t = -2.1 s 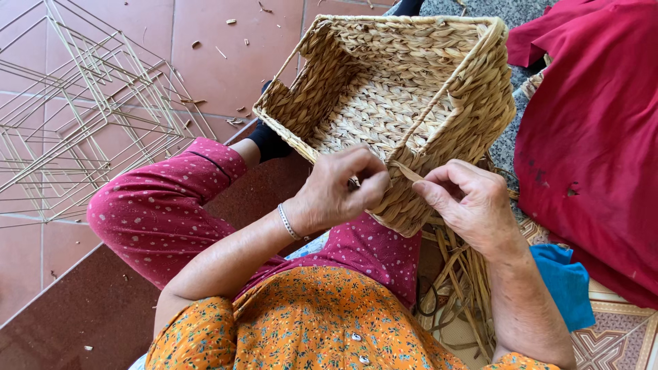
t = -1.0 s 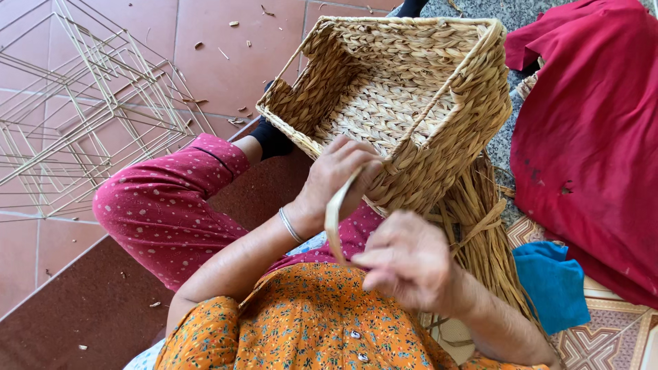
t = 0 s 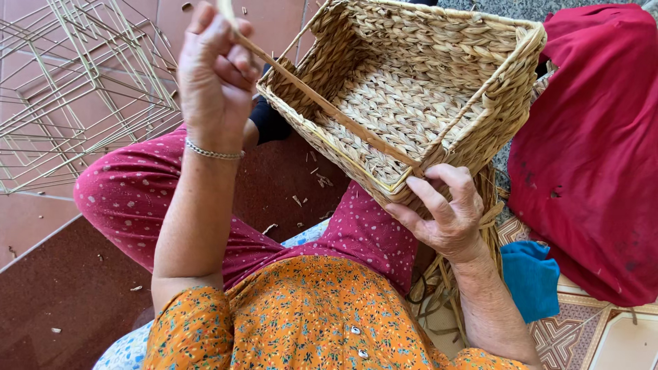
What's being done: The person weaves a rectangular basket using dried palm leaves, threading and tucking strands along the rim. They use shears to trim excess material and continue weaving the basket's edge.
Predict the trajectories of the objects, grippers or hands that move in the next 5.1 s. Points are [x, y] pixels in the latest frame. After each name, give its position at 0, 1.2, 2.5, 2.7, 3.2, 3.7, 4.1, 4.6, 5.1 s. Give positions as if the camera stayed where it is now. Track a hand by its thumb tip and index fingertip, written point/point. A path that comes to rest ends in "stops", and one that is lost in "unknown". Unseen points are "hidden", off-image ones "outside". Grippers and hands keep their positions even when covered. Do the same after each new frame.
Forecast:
rectangular woven basket: [401, 101] [409, 101] [404, 103] [406, 102] [408, 101] [403, 103] [404, 109] [416, 111] [413, 112]
long flat dried leaf strand: [298, 84] [212, 81] [258, 110] [335, 71] [333, 61] [321, 16] [450, 226] [460, 251] [410, 193]
left hand: [218, 22]/[217, 0] [321, 108]/[336, 127] [388, 171]/[383, 166] [394, 174]/[391, 163] [396, 173]/[399, 154] [399, 168]/[395, 171] [398, 174]/[397, 170] [397, 174]/[402, 160] [399, 174]/[395, 171]
right hand: [387, 204]/[412, 180] [386, 194]/[409, 178] [386, 192]/[411, 176] [387, 194]/[413, 175] [405, 185]/[418, 176] [438, 207]/[441, 209] [579, 338]/[578, 344] [560, 319]/[565, 317] [415, 202]/[424, 203]

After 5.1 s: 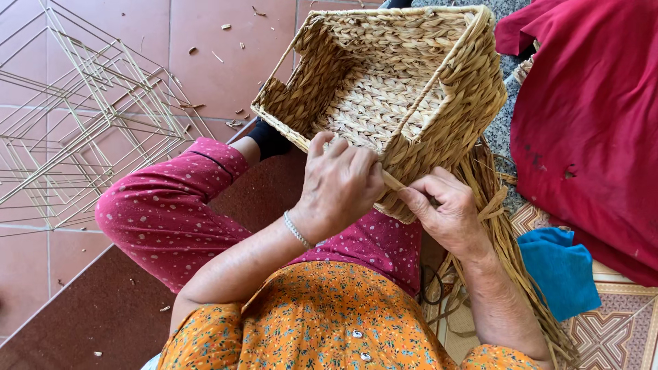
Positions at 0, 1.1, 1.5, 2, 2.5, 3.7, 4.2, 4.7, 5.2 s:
long flat dried leaf strand: [394, 183] [321, 214] [227, 121] [219, 120] [204, 119] [250, 134] [259, 128] [278, 94] [289, 95]
left hand: [377, 165]/[372, 163] [346, 159]/[355, 159] [194, 105]/[211, 107] [131, 81]/[78, 55] [71, 80]/[100, 76] [366, 167]/[363, 158] [374, 168]/[374, 158] [365, 168]/[368, 155] [370, 174]/[372, 162]
right hand: [400, 191]/[409, 191] [383, 167]/[386, 137] [364, 202]/[383, 169] [367, 196]/[376, 177] [370, 191]/[381, 177] [368, 191]/[380, 175] [370, 192]/[387, 175] [370, 198]/[385, 175] [383, 176]/[389, 177]

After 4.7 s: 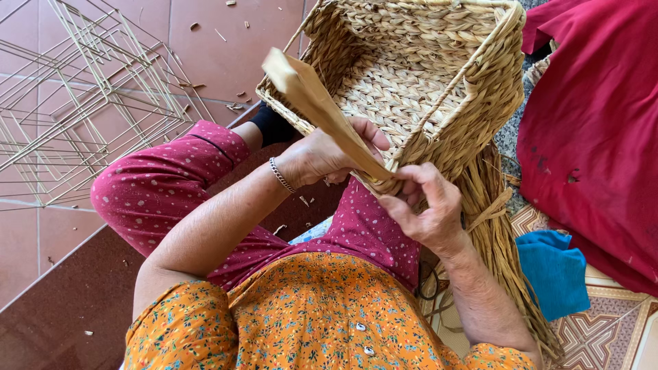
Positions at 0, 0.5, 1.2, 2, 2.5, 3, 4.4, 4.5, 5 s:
rectangular woven basket: [393, 90] [393, 91] [389, 92] [396, 97] [406, 96] [390, 93] [404, 90] [403, 90] [398, 91]
long flat dried leaf strand: [293, 80] [304, 82] [467, 235] [395, 184] [370, 219] [229, 139] [210, 119] [207, 124] [205, 163]
left hand: [378, 164]/[381, 150] [382, 170]/[385, 158] [380, 166]/[391, 155] [388, 184]/[393, 154] [385, 190]/[391, 152] [236, 108]/[254, 111] [91, 72]/[122, 74] [98, 76]/[141, 81] [305, 136]/[301, 128]
right hand: [381, 195]/[398, 173] [396, 173]/[403, 175] [553, 312]/[555, 313] [393, 208]/[407, 224] [361, 273]/[375, 262] [377, 188]/[403, 164] [380, 187]/[408, 159] [383, 189]/[409, 160] [388, 187]/[396, 170]

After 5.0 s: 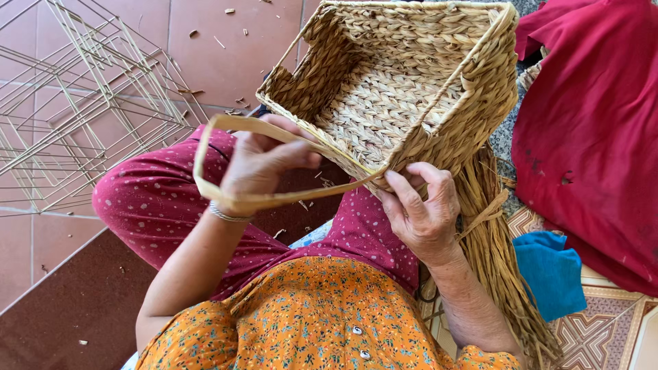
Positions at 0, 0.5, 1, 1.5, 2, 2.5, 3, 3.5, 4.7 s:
rectangular woven basket: [389, 95] [386, 95] [387, 95] [386, 94] [388, 95] [385, 97] [384, 99] [382, 98] [388, 112]
long flat dried leaf strand: [202, 170] [242, 158] [270, 136] [291, 124] [249, 134] [320, 159] [338, 60] [460, 233] [400, 185]
left hand: [299, 141]/[295, 133] [346, 142]/[349, 130] [370, 168]/[365, 156] [377, 173]/[374, 163] [372, 169]/[375, 157] [368, 177]/[378, 167] [373, 168]/[374, 150] [364, 164]/[373, 161] [385, 188]/[385, 166]
right hand: [382, 188]/[388, 171] [380, 194]/[389, 182] [379, 191]/[393, 174] [378, 191]/[387, 179] [376, 190]/[388, 179] [387, 183]/[397, 169] [393, 174]/[397, 177] [592, 338]/[575, 341] [399, 194]/[402, 201]

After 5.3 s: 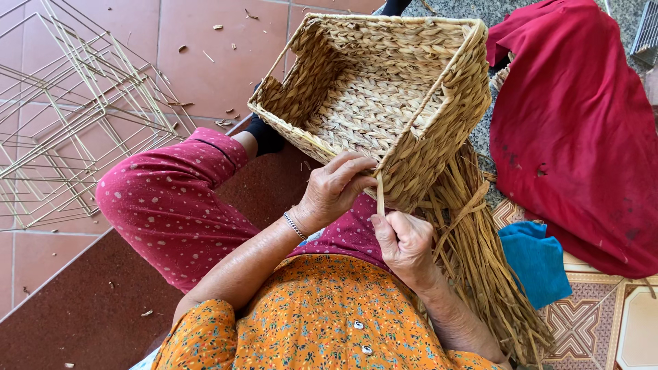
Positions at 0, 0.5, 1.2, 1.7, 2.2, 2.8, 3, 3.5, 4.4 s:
rectangular woven basket: [372, 107] [374, 100] [357, 102] [317, 129] [325, 150] [330, 137] [347, 133] [340, 128] [335, 126]
long flat dried leaf strand: [380, 195] [335, 189] [332, 177] [338, 128] [272, 121] [328, 92] [294, 53] [238, 11] [247, 13]
left hand: [375, 181]/[373, 160] [360, 151]/[367, 136] [313, 130]/[318, 134] [323, 131]/[336, 140] [287, 88]/[298, 89] [340, 91]/[354, 72] [286, 48]/[304, 54] outside outside
right hand: [374, 215]/[389, 232] [359, 235]/[368, 218] [381, 181]/[422, 145] [423, 136]/[444, 90] [434, 133]/[442, 108] [419, 127]/[442, 104] [417, 136]/[438, 115] [430, 124]/[444, 103] [431, 93]/[440, 82]

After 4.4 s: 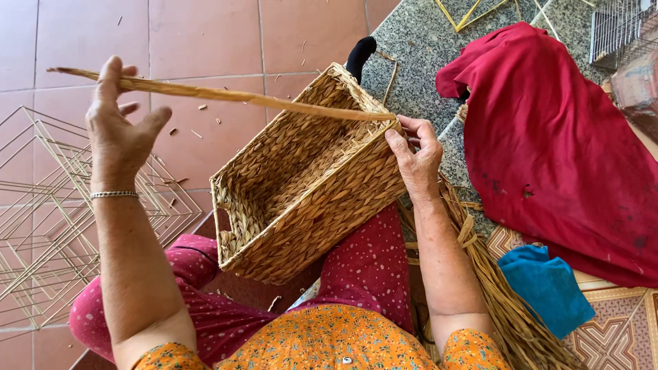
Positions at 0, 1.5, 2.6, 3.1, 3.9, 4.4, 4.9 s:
rectangular woven basket: [311, 175] [308, 184] [294, 187] [297, 188] [303, 182] [307, 177] [297, 178]
long flat dried leaf strand: [221, 95] [291, 66] [322, 56] [299, 61] [413, 205] [384, 204] [388, 166]
left hand: [139, 99]/[130, 81] [355, 119]/[355, 114] [370, 148]/[369, 138] [367, 146]/[367, 138] [375, 151]/[377, 129] [374, 144]/[377, 133] [371, 145]/[369, 136]
right hand: [389, 132]/[396, 121] [382, 151]/[394, 138] [375, 154]/[385, 143] [376, 155]/[386, 151] [467, 280]/[466, 280] [407, 230]/[410, 214] [387, 170]/[392, 188]

